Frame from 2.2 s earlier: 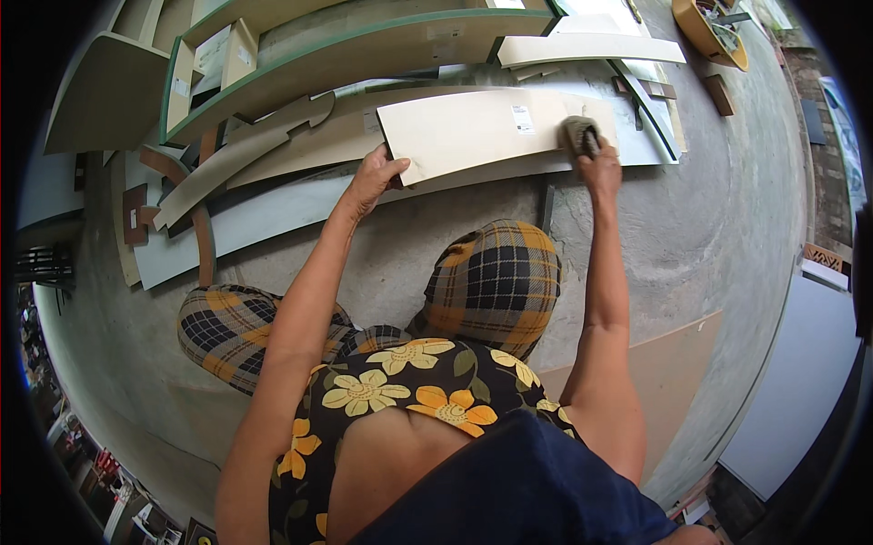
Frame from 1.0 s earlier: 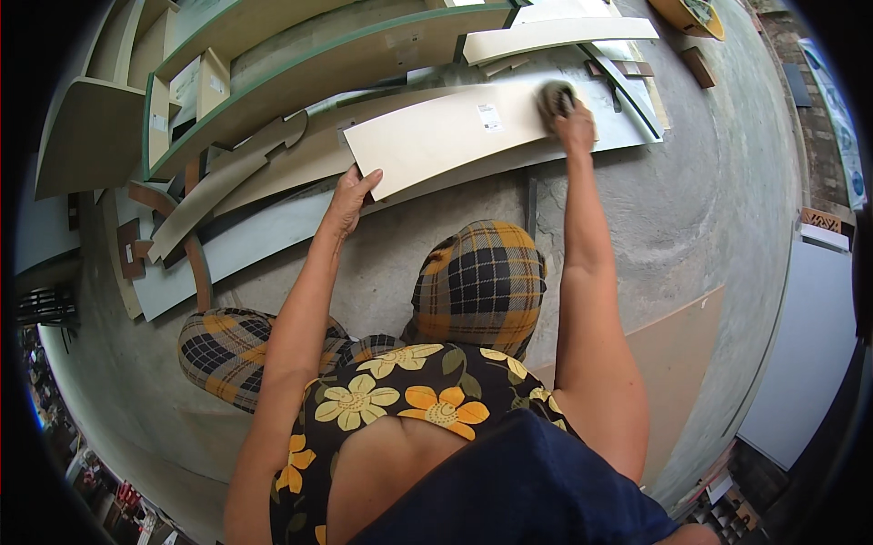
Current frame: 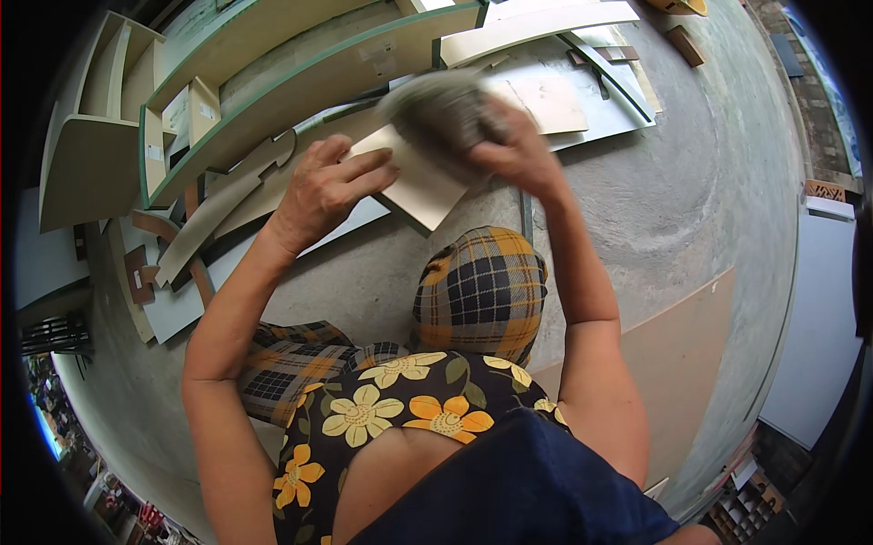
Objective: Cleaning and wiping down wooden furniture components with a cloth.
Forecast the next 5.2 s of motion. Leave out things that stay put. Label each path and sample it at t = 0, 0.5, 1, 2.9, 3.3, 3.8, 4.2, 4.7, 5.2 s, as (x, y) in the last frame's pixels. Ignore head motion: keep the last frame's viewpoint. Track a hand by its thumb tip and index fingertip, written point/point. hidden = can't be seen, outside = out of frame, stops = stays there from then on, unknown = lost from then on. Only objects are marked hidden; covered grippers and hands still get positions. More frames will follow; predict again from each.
grey fleece cloth with dark backing: (436, 116) (519, 75) (458, 92) (400, 152) (400, 152) (400, 152) (400, 152) (367, 169) (386, 165)
short rectangular wooden panel: (430, 170) (424, 156) (414, 165) (560, 79) (549, 25) (539, 19) (531, 22) stops
left hand: (368, 179)/(388, 171) (351, 209)/(369, 199) (355, 206)/(371, 196) (353, 199)/(381, 182) (344, 223)/(359, 207) (350, 225)/(361, 210) (330, 220)/(335, 204) (270, 214)/(269, 202) (174, 257)/(168, 253)
right hand: (465, 151)/(462, 106) (522, 89)/(532, 73) (467, 112)/(474, 86) (553, 99)/(551, 93) (545, 41)/(541, 42) (525, 31)/(529, 45) (497, 70)/(506, 78) (391, 188)/(383, 131) (417, 181)/(406, 125)

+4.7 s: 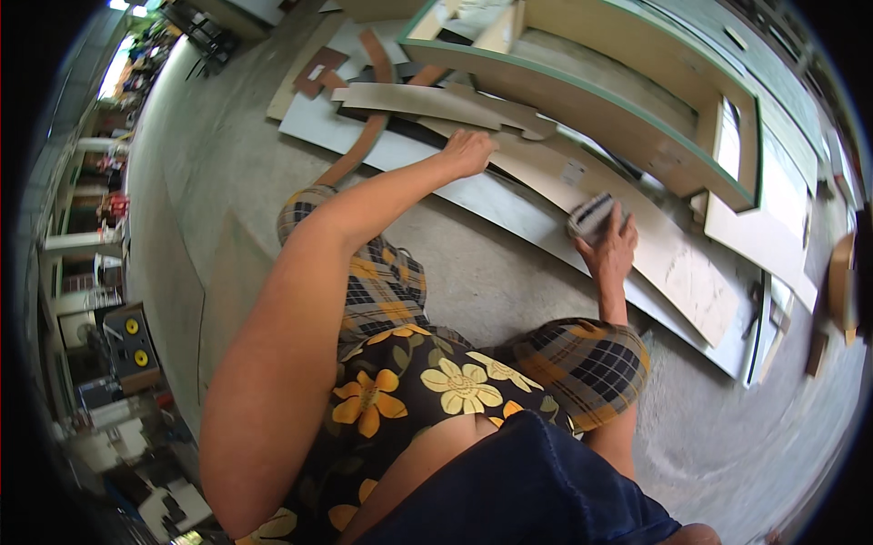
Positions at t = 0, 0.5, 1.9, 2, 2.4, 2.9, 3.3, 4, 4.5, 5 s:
grey fleece cloth with dark backing: (592, 218) (601, 229) (614, 220) (616, 226) (690, 309) (729, 282) (678, 226) (638, 188) (734, 286) (726, 300)
narrow notched wooden board: (443, 105) (456, 108) (428, 104) (431, 99) (531, 128) (651, 188) (643, 193) (668, 225) (647, 203) (669, 210)
left hand: (485, 158)/(493, 149) (373, 94)/(369, 86) (274, 82)/(285, 81) (265, 67)/(275, 66) outside/(358, 1) (566, 75)/(567, 84) (564, 93)/(567, 103) (566, 118)/(571, 122) (550, 101)/(555, 105) (572, 103)/(580, 95)
right hand: (580, 244)/(620, 204) (598, 259)/(634, 218) (606, 243)/(633, 219) (612, 241)/(636, 222) (684, 313)/(700, 314) (701, 290)/(727, 278) (651, 234)/(696, 208) (618, 208)/(646, 169) (732, 295)/(747, 287) (723, 298)/(743, 292)

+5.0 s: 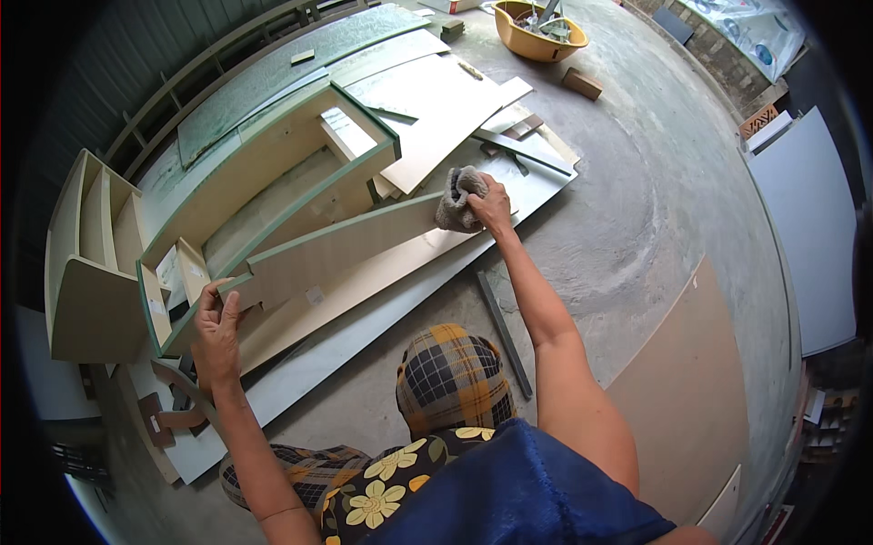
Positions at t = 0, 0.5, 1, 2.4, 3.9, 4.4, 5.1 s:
grey fleece cloth with dark backing: (461, 199) (314, 263) (486, 205) (368, 288) (399, 354) (399, 354) (388, 384)
narrow notched wooden board: (348, 243) (368, 252) (355, 263) (343, 248) (459, 120) (455, 119) (420, 144)
left hand: (232, 295)/(231, 283) (251, 321)/(255, 299) (260, 331)/(265, 312) (250, 307)/(243, 289) (291, 333)/(289, 327) (297, 329)/(295, 325) (364, 395)/(351, 394)
right hand: (465, 197)/(469, 172) (318, 291)/(301, 234) (486, 192)/(486, 182) (370, 272)/(375, 255) (458, 129)/(460, 133) (453, 135)/(461, 147) (399, 390)/(379, 379)

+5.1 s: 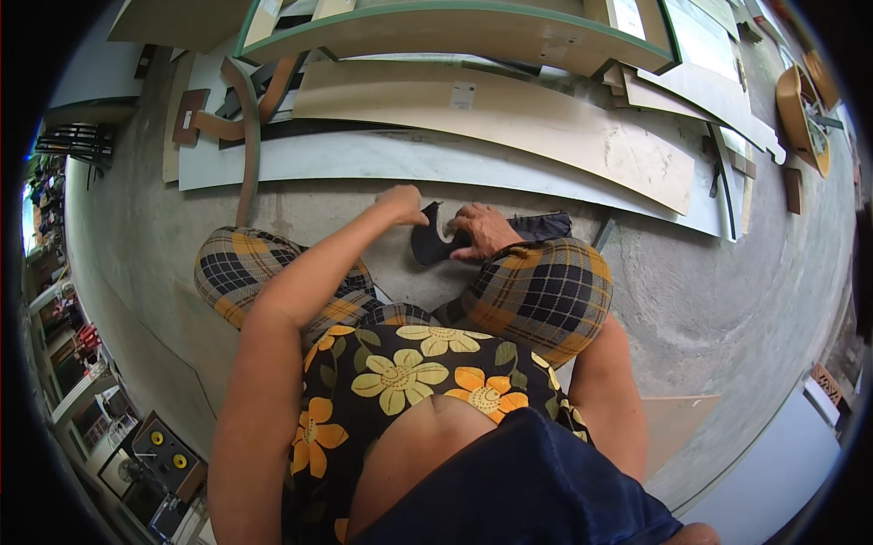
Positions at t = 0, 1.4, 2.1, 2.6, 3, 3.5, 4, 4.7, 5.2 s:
grey fleece cloth with dark backing: (457, 234) (490, 129) (441, 108) (457, 140) (445, 152) (485, 121) (489, 130) (491, 145) (485, 129)
left hand: (423, 223)/(411, 211) (481, 136)/(478, 120) (435, 76)/(448, 63) (447, 89)/(463, 76) (452, 86)/(468, 70) (466, 115)/(469, 110) (470, 134)/(474, 128) (475, 153)/(482, 132) (474, 138)/(471, 108)
right hand: (459, 247)/(451, 221) (531, 119)/(534, 90) (530, 110)/(515, 85) (490, 124)/(493, 114) (480, 141)/(474, 123) (526, 117)/(502, 104) (501, 137)/(504, 113) (506, 133)/(527, 92) (499, 140)/(490, 125)

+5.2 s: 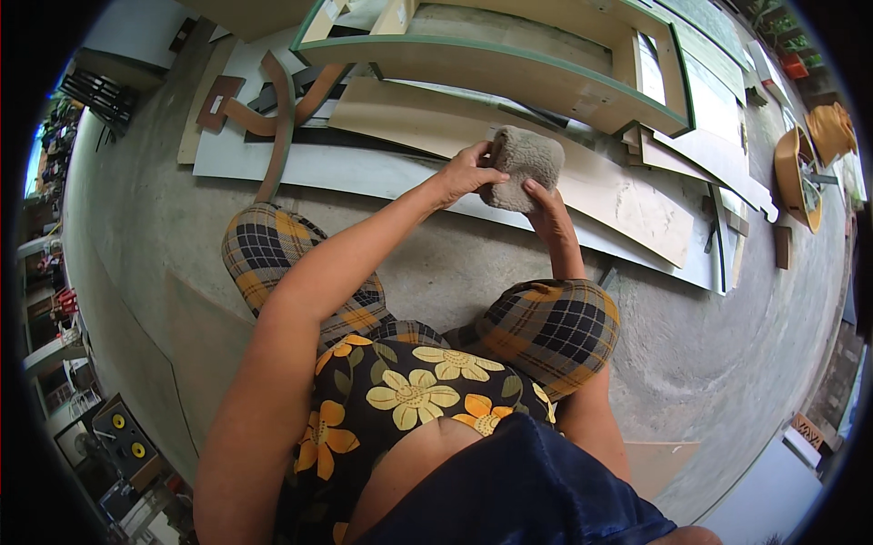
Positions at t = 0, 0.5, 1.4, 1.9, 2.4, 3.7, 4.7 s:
grey fleece cloth with dark backing: (522, 169) (569, 189) (605, 209) (619, 200) (629, 220) (547, 170) (421, 158)
long wooden panel with label: (525, 143) (525, 143) (520, 141) (527, 145) (569, 172) (612, 216) (557, 183)
left hand: (507, 176)/(506, 149) (374, 114)/(358, 101) (344, 118)/(334, 121) (344, 116)/(335, 118) (353, 131)/(350, 129) (414, 143)/(420, 152) (430, 142)/(442, 151)
right hand: (529, 182)/(520, 167) (573, 201)/(569, 189) (607, 215)/(607, 210) (620, 204)/(618, 206) (629, 225)/(625, 227) (568, 175)/(574, 160) (425, 170)/(421, 124)

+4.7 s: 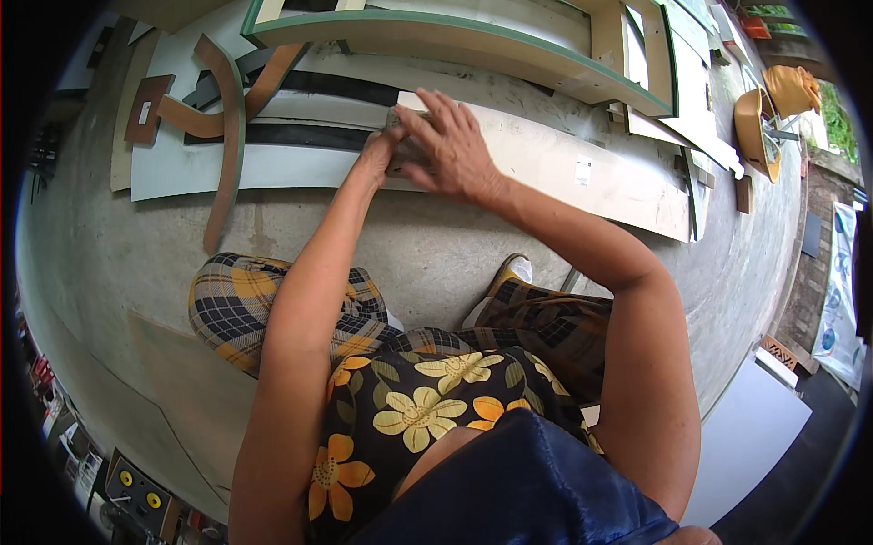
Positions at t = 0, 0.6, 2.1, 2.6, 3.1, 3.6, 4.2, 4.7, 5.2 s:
grey fleece cloth with dark backing: (406, 143) (504, 120) (459, 167) (620, 175) (670, 227) (645, 177) (647, 228) (620, 225) (587, 238)
long wooden panel with label: (566, 165) (568, 171) (562, 170) (557, 173) (551, 176) (547, 174) (582, 186) (558, 182) (528, 187)
left hand: (408, 120)/(417, 127) (395, 109)/(418, 126) (371, 94)/(413, 127) (392, 112)/(403, 122) (392, 135)/(384, 143) (381, 138)/(377, 146) (386, 134)/(381, 140) (338, 114)/(333, 132) (312, 136)/(280, 160)
right hand: (410, 156)/(404, 103) (499, 144)/(510, 102) (481, 186)/(455, 163) (615, 197)/(631, 171) (661, 229)/(677, 216) (643, 193)/(652, 172) (649, 229)/(645, 226) (622, 226)/(615, 222) (587, 237)/(585, 228)

